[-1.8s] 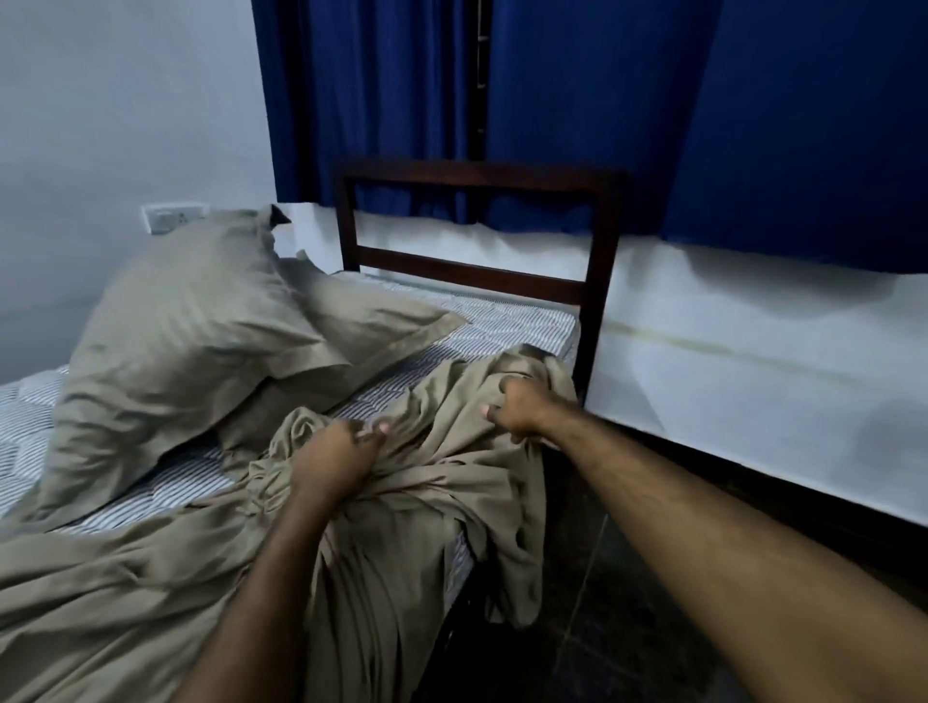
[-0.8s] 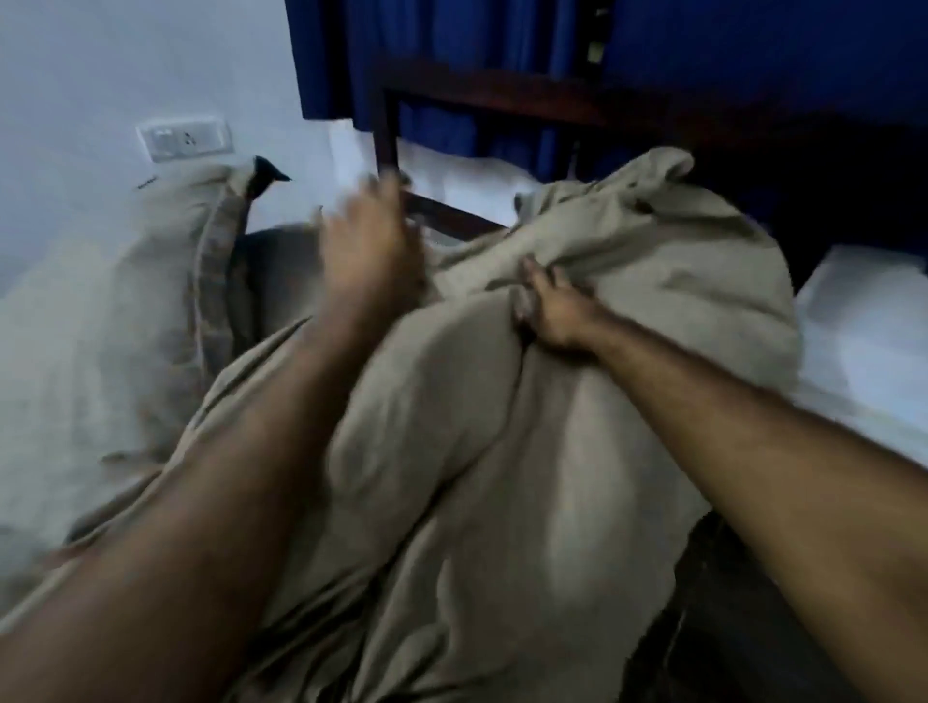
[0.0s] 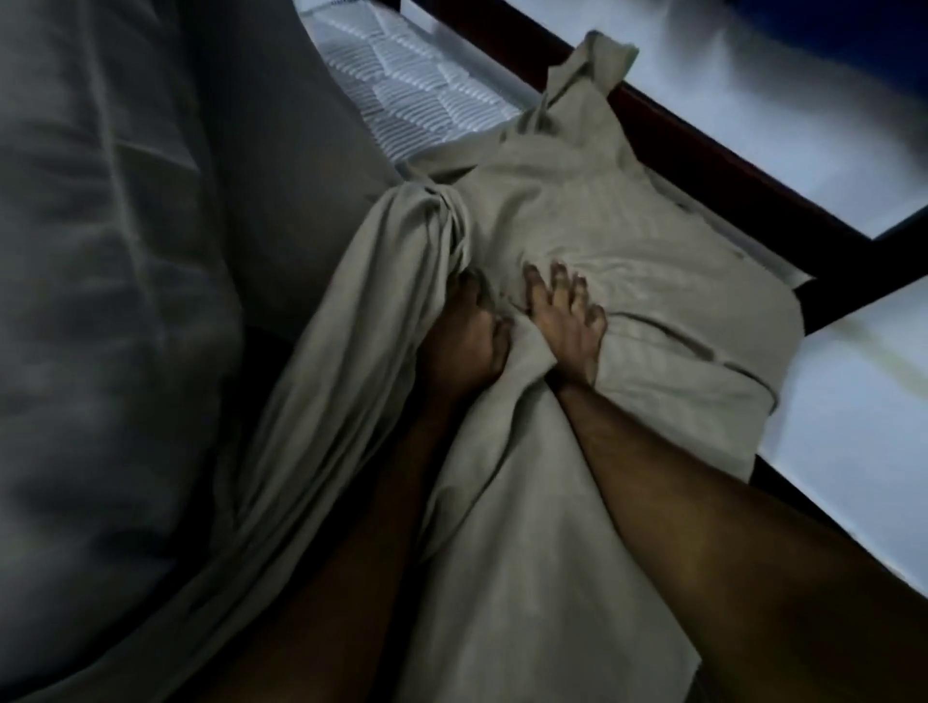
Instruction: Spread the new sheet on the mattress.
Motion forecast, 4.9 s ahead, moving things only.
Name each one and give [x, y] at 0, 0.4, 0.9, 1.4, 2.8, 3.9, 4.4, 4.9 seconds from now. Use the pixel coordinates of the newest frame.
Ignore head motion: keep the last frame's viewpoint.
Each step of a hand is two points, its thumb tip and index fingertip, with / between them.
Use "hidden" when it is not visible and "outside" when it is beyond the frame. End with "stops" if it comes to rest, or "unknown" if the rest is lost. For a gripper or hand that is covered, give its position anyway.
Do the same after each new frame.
olive-khaki bed sheet: [486, 464] [278, 428] outside outside outside outside outside outside
left hand: [480, 343]/[457, 315] [508, 338]/[468, 321] [516, 632]/[465, 597] outside outside outside outside/[320, 691] outside
right hand: [518, 312]/[534, 275] [503, 296]/[519, 287] [527, 460]/[520, 431] outside outside/[555, 696] [638, 574]/[639, 499] [432, 607]/[441, 537] outside

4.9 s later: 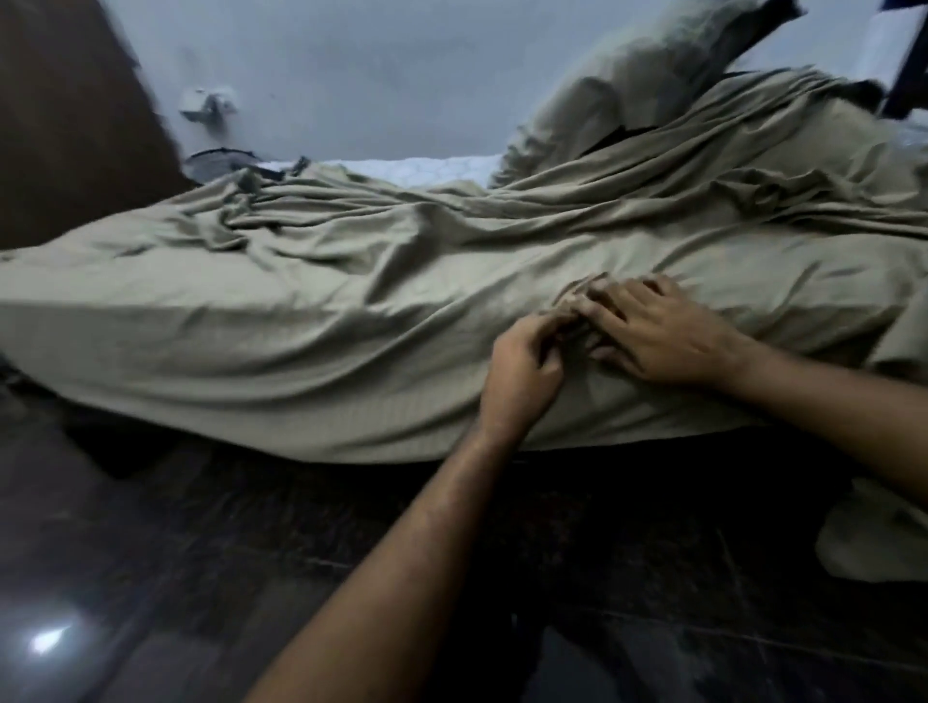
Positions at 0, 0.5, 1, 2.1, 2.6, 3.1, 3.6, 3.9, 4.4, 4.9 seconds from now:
olive-khaki bed sheet: [508, 268] [439, 278] [443, 284] [414, 277] [423, 274] [384, 274] [374, 274] [367, 278] [401, 273] [503, 270]
left hand: [549, 353]/[569, 325] [477, 435]/[468, 404] [466, 450]/[455, 420] [424, 403]/[433, 403] [359, 427]/[357, 419] [329, 392]/[331, 393] [244, 425]/[243, 420] [237, 412]/[240, 418] [262, 398]/[260, 394] [517, 445]/[532, 417]
right hand: [592, 342]/[580, 295] [578, 428]/[542, 406] [582, 474]/[578, 468] [426, 464]/[441, 413] [460, 405]/[468, 412] [363, 447]/[370, 450] [316, 432]/[322, 405] [302, 429]/[328, 412] [316, 435]/[318, 401] [602, 455]/[552, 424]

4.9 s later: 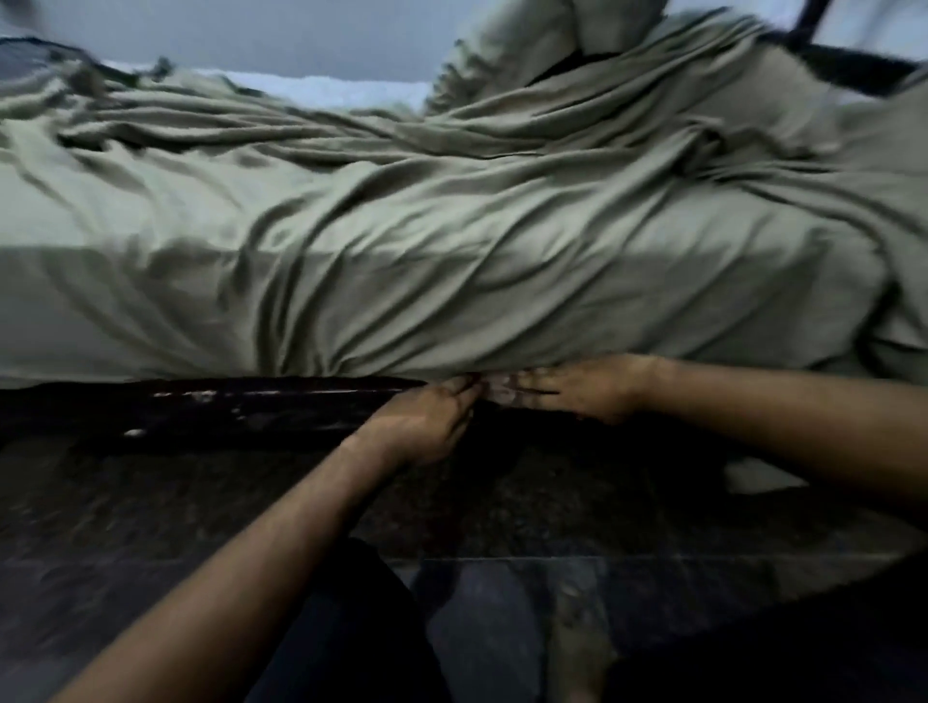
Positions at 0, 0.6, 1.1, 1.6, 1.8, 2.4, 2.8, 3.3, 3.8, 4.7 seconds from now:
olive-khaki bed sheet: [450, 210] [562, 227] [591, 229] [615, 225] [657, 229] [738, 229] [742, 225] [855, 194] [896, 173] [877, 176]
left hand: [474, 408]/[485, 376] [650, 415]/[631, 392] [653, 380]/[640, 377] [700, 384]/[700, 359] [683, 395]/[706, 371] [809, 390]/[792, 383] [829, 393]/[849, 387] outside outside outside
right hand: [559, 410]/[507, 383] [702, 440]/[705, 384] [721, 373]/[710, 361] [732, 371]/[715, 357] [794, 422]/[765, 387] outside outside outside outside outside

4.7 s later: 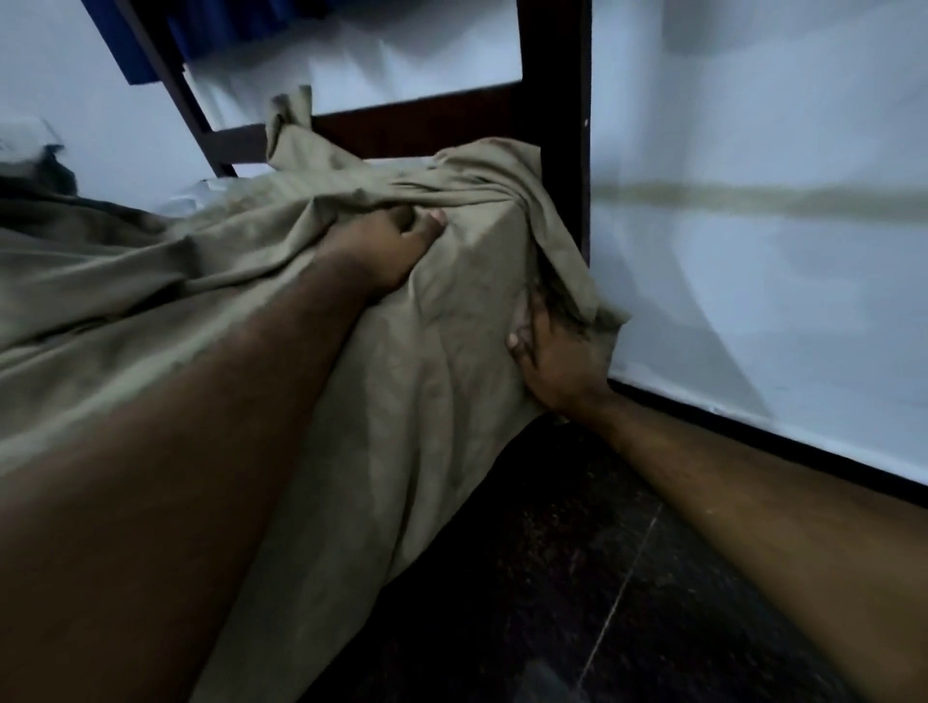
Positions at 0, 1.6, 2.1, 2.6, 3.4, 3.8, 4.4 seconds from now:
olive-khaki bed sheet: [232, 283] [125, 424] [154, 424] [236, 385] [346, 335] [343, 327] [355, 314]
left hand: [446, 207]/[419, 217] [407, 604]/[363, 569] [414, 505]/[413, 459] [464, 451]/[458, 418] [519, 423]/[505, 377] [535, 365]/[524, 351] [542, 353]/[510, 342]
right hand: [508, 330]/[538, 280] [451, 501]/[442, 463] [424, 462]/[427, 444] [459, 441]/[475, 435] [531, 359]/[537, 364] [515, 348]/[529, 359] [536, 358]/[545, 367]

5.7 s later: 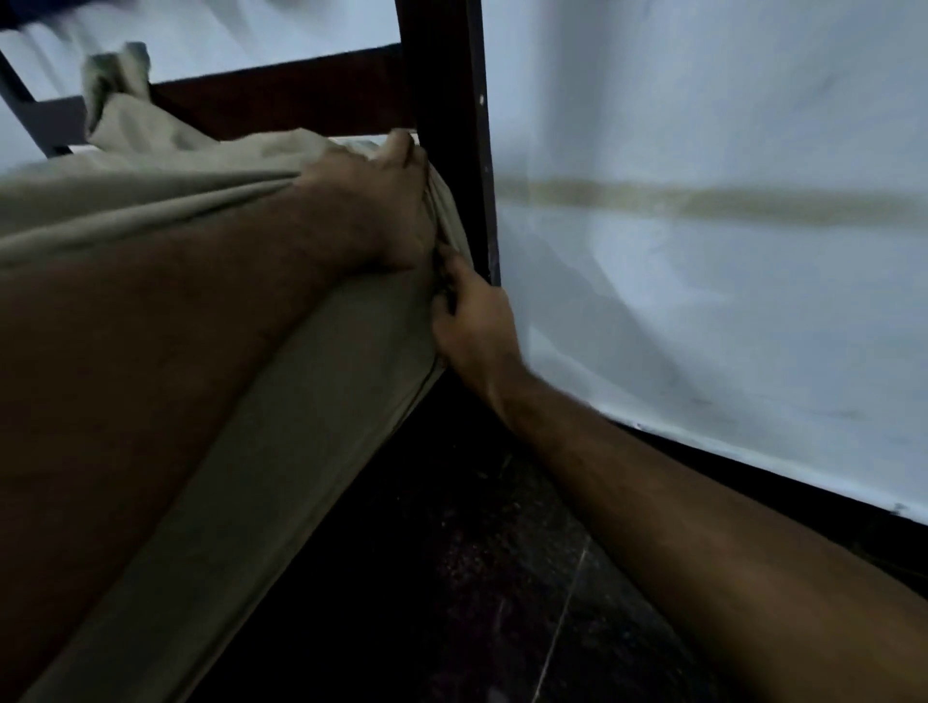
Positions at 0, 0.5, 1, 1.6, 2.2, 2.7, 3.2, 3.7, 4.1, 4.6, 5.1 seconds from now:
olive-khaki bed sheet: [276, 406] [100, 245] [115, 202] [43, 253] [57, 249] [106, 279] [79, 286] [69, 282] [28, 288] [51, 279] outside
right hand: [447, 299]/[449, 240] [426, 348]/[434, 260] [427, 325]/[446, 267] [415, 321]/[437, 263] [395, 320]/[435, 265] [412, 330]/[431, 304] [405, 359]/[438, 331] [443, 361]/[453, 339] [433, 355]/[444, 316] [429, 368]/[448, 325] [437, 380]/[441, 354]

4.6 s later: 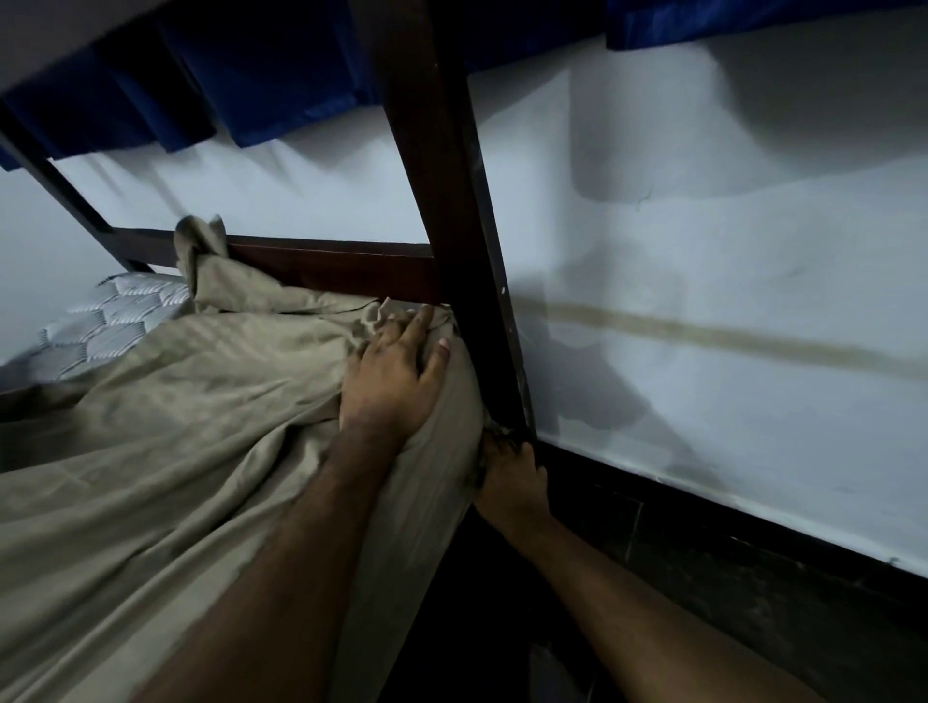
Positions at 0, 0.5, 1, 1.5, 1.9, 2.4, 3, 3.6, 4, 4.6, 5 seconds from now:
olive-khaki bed sheet: [203, 478] [149, 522] outside outside stops
left hand: [444, 340]/[424, 303] [442, 347]/[412, 313] [108, 685]/[82, 626] outside outside unknown
right hand: [474, 471]/[486, 424] [482, 481]/[482, 448] [358, 524]/[334, 461] outside/[62, 653] outside/[55, 668] outside unknown

